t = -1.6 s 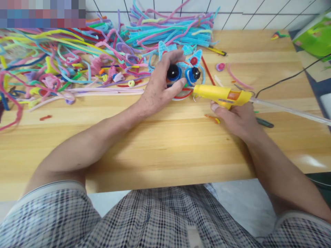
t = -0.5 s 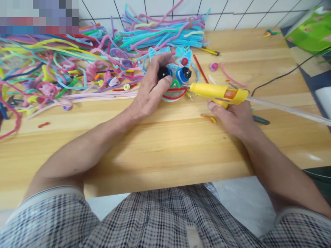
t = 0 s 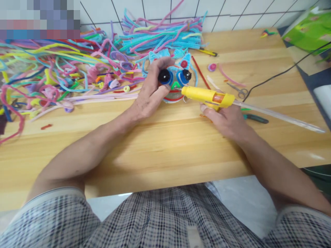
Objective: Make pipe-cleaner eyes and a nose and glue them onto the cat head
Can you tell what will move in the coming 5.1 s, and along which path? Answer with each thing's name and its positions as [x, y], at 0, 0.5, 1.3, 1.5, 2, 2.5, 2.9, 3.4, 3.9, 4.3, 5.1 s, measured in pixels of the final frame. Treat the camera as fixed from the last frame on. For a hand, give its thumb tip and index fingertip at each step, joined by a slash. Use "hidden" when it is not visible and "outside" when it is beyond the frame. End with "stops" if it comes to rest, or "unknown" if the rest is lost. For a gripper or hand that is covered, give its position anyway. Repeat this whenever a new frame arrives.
yellow hot glue gun: [211, 98] [209, 98] [208, 99] [208, 99] [214, 96] [209, 98] [213, 99] [296, 45] [276, 71] stops
small metal scissors: [238, 90] [238, 90] [238, 90] [238, 90] [238, 90] [238, 90] [238, 90] [238, 90] [238, 90] [236, 85] [193, 87]
left hand: [166, 93]/[175, 60] [169, 92]/[176, 61] [168, 91]/[178, 60] [168, 90]/[179, 60] [170, 92]/[177, 61] [172, 91]/[178, 64] [172, 91]/[178, 63] [175, 88]/[175, 62] [167, 87]/[171, 61] [173, 95]/[172, 65] [173, 90]/[170, 61]
right hand: [201, 107]/[202, 105] [200, 107]/[200, 108] [199, 108]/[202, 108] [200, 108]/[202, 107] [202, 105]/[204, 103] [200, 107]/[200, 106] [200, 108]/[203, 107] [267, 65]/[269, 67] [261, 90]/[270, 87] [234, 89]/[236, 90] [192, 89]/[192, 89]

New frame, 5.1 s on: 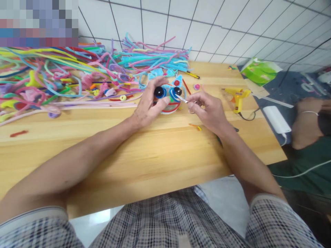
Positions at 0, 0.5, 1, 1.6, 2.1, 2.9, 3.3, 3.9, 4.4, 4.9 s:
small metal scissors: [187, 102] [186, 107] [185, 108] [185, 109] [186, 110] [186, 111] [186, 111] [184, 112] [178, 112] [181, 110]
left hand: [170, 102]/[167, 80] [171, 98]/[170, 83] [171, 99]/[171, 84] [169, 101]/[172, 84] [169, 103]/[173, 83] [170, 104]/[174, 85] [170, 103]/[173, 85] [171, 102]/[170, 83] [169, 99]/[168, 81] [167, 98]/[171, 83]
right hand: [185, 103]/[184, 103] [183, 107]/[181, 108] [183, 108]/[181, 108] [183, 110]/[180, 110] [185, 111]/[182, 111] [184, 111]/[181, 112] [185, 112]/[181, 112] [182, 113]/[180, 113] [178, 111]/[175, 112] [179, 109]/[179, 109]

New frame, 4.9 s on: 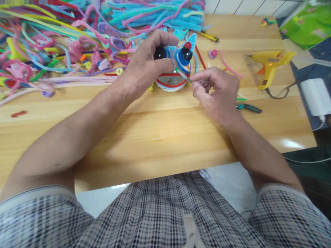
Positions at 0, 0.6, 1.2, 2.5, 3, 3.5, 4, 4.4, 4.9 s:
left hand: [172, 68]/[177, 44] [170, 59]/[179, 48] [173, 74]/[180, 49] [170, 73]/[181, 48] [174, 75]/[183, 49] [170, 76]/[180, 50] [174, 75]/[180, 51] [172, 77]/[179, 50] [174, 78]/[179, 49]

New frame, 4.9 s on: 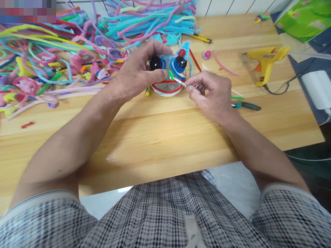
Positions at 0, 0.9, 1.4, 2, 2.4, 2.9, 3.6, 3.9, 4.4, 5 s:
small metal scissors: [187, 85] [186, 85] [186, 86] [220, 62] [225, 65] [223, 77] stops
left hand: [168, 82]/[171, 55] [171, 79]/[172, 57] [174, 79]/[171, 59] [172, 76]/[171, 57] [171, 77]/[170, 57] [171, 75]/[170, 57] [174, 73]/[171, 57] [174, 73]/[171, 57] [170, 73]/[172, 56] [169, 81]/[174, 52]
right hand: [185, 86]/[184, 88] [183, 87]/[183, 88] [183, 88]/[183, 89] [215, 63]/[214, 67] [213, 63]/[218, 67] [180, 91]/[171, 80] [179, 96]/[169, 77] [179, 95]/[170, 78] [178, 96]/[170, 76] [179, 94]/[169, 79]

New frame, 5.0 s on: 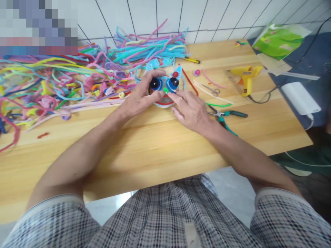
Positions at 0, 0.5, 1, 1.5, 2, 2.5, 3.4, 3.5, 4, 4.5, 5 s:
left hand: [164, 96]/[168, 75] [164, 99]/[161, 75] [161, 100]/[156, 77] [161, 100]/[160, 76] [161, 101]/[159, 77] [162, 103]/[159, 77] [164, 102]/[160, 77] [165, 103]/[161, 78] [165, 104]/[163, 78] [168, 106]/[166, 79] [169, 107]/[169, 80]
right hand: [174, 106]/[165, 94] [175, 106]/[165, 95] [174, 108]/[164, 96] [175, 108]/[164, 96] [174, 109]/[164, 96] [174, 107]/[167, 96] [173, 106]/[165, 94] [174, 104]/[166, 94] [178, 111]/[173, 108] [171, 93]/[173, 96] [167, 96]/[168, 95]

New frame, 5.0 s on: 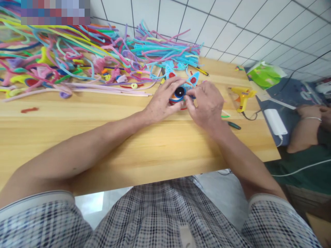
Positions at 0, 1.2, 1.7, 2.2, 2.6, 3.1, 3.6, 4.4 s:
left hand: [186, 107]/[188, 83] [185, 108]/[187, 82] [180, 104]/[182, 81] [178, 106]/[167, 79] [179, 105]/[164, 86] [184, 111]/[171, 89] [162, 78]/[158, 79] [161, 77]/[161, 80]
right hand: [185, 96]/[184, 96] [202, 78]/[204, 84] [196, 100]/[193, 93] [188, 107]/[191, 93] [189, 110]/[191, 96] [189, 110]/[190, 95] [229, 95]/[223, 96] [247, 84]/[243, 91]

